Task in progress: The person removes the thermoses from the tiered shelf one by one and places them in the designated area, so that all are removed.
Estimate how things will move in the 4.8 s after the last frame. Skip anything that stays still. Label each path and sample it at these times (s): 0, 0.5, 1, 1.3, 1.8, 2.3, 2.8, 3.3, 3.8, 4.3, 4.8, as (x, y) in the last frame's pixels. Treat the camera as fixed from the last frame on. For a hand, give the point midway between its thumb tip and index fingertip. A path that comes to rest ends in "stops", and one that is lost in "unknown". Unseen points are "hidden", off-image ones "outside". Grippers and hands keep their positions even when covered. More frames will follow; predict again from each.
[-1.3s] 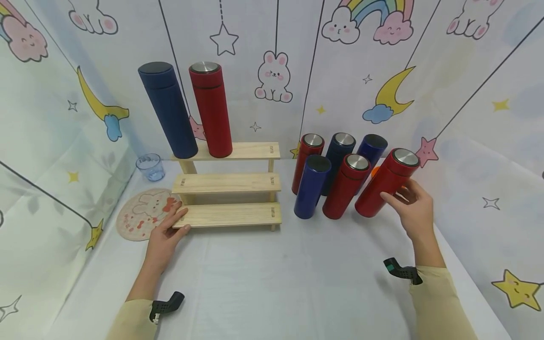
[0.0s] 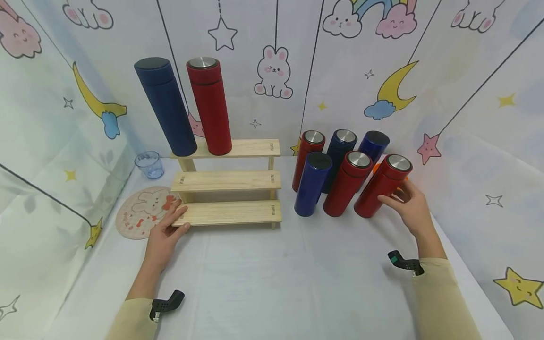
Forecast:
right hand: (387, 183) (388, 184) (410, 172) (416, 158) (385, 130) (333, 112) (291, 108) (258, 102) (239, 98) (228, 96) (216, 103)

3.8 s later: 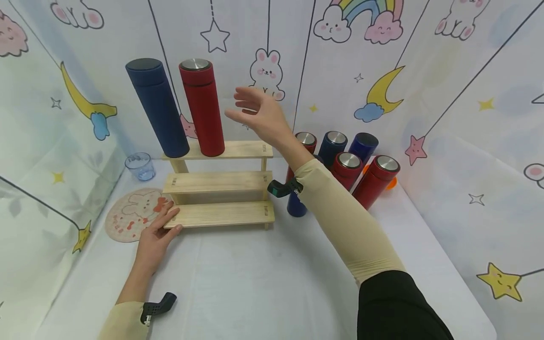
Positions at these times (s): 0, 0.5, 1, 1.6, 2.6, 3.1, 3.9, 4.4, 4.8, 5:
red thermos with silver lid: (203, 109) (203, 109) (203, 109) (203, 109) (220, 115) (240, 133) (277, 166) (298, 187) (310, 201) (310, 210)
right hand: (232, 99) (221, 98) (209, 104) (207, 107) (224, 116) (245, 137) (284, 169) (304, 192) (315, 205) (316, 214)

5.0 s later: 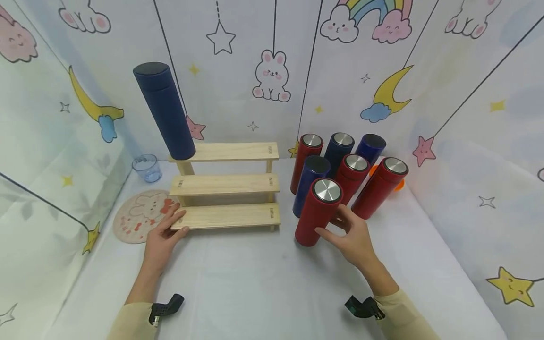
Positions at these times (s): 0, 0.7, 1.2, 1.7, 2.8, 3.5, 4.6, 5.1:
red thermos with silver lid: (317, 212) (315, 219) (317, 219) (313, 223) stops
right hand: (323, 216) (322, 222) (324, 219) (341, 181) (233, 87) (195, 90) (171, 110) (171, 112)

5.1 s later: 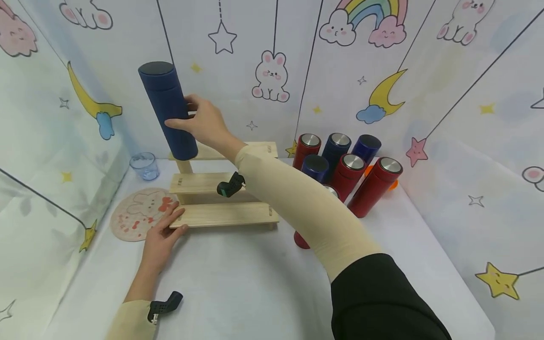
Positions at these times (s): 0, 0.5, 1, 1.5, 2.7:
dark blue thermos with dark lid: (170, 110) (182, 106) (229, 113) (287, 118) (393, 155)
right hand: (173, 110) (186, 107) (232, 115) (290, 120) (395, 159)

